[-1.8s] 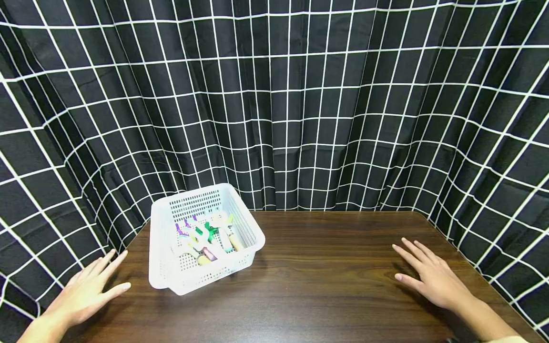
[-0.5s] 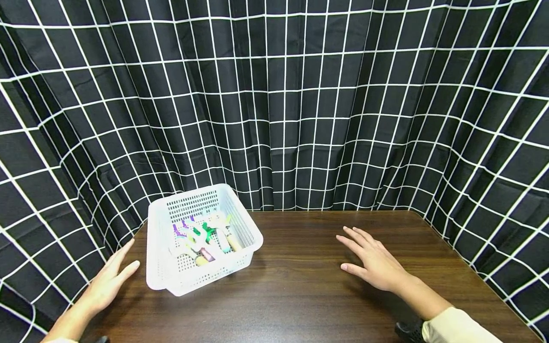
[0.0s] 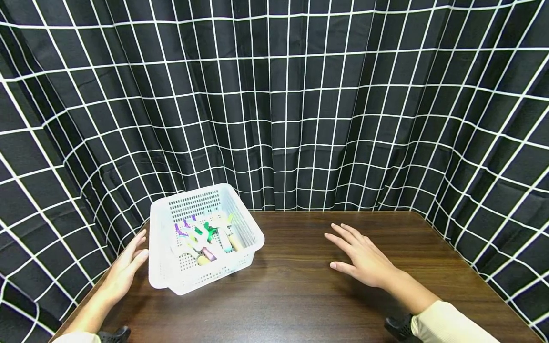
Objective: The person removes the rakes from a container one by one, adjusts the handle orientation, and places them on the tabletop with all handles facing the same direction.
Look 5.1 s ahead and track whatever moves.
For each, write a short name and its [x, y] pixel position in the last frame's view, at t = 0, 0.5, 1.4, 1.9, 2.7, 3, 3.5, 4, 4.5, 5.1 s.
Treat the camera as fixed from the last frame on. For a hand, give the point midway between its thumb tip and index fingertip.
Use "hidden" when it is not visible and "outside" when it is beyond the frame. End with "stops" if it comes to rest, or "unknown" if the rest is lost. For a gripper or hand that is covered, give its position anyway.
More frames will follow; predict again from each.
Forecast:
right hand: [332, 250] [316, 245] [289, 241] [272, 243] [244, 227] [235, 219] [232, 218] [228, 224] [223, 232] [219, 249]

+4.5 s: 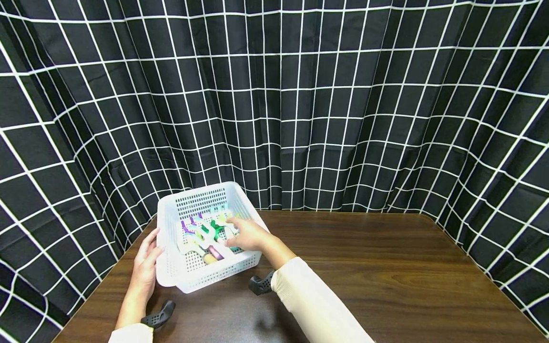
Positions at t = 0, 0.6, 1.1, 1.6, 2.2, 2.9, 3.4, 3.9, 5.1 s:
light blue and white hand rake: [216, 241] [216, 241] [215, 241] [215, 241] [211, 237] [215, 214] [230, 192] [248, 191] [284, 224]
right hand: [231, 231] [226, 248] [225, 256] [224, 256] [226, 250] [228, 229] [238, 211] [255, 206] [293, 229]

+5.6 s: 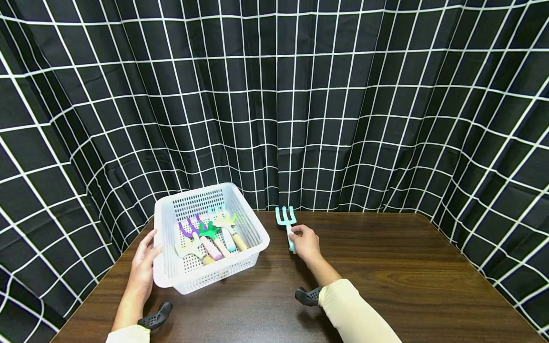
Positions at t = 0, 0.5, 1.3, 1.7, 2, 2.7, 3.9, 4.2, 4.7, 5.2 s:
right hand: [296, 233] [294, 235] [288, 238] [286, 237] [284, 236] [284, 237] [281, 225] [274, 217] [258, 214] [244, 215]

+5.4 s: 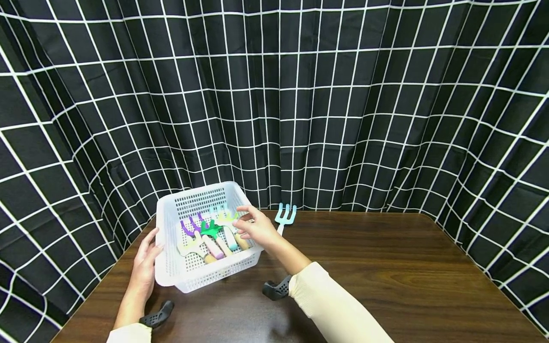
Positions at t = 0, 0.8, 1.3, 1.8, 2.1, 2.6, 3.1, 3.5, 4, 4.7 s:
dark green rake with wooden handle: [216, 238] [216, 238] [216, 238] [216, 238] [218, 237] [219, 237] [220, 230] stops
right hand: [240, 217] [223, 232] [222, 243] [221, 249] [220, 250] [220, 250] [222, 237] [232, 230] [235, 225] [236, 221]

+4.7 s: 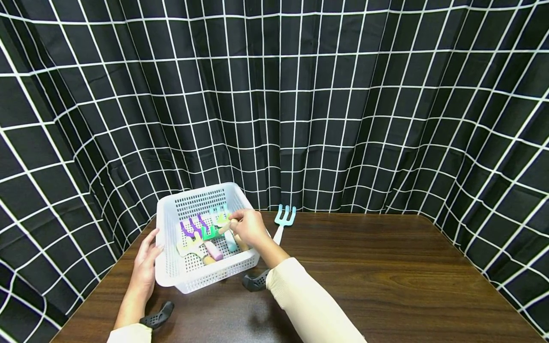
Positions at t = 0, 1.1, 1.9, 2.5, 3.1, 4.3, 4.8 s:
dark green rake with wooden handle: [220, 231] [237, 223] [269, 212] [301, 217] [311, 224] [306, 225] [304, 225]
right hand: [236, 222] [257, 217] [294, 213] [315, 219] [322, 225] [305, 235] [302, 235]

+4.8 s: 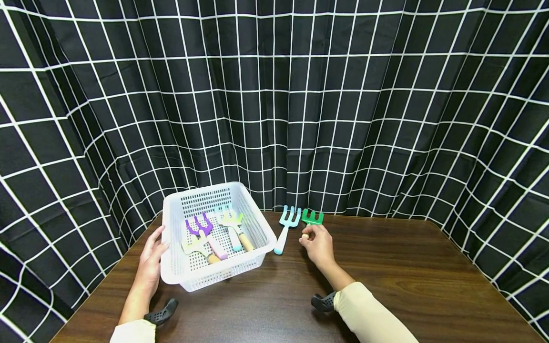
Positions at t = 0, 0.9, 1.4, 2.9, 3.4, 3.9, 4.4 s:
right hand: [308, 237] [306, 243] [306, 244] [308, 242] [305, 232] [290, 222] [272, 217]

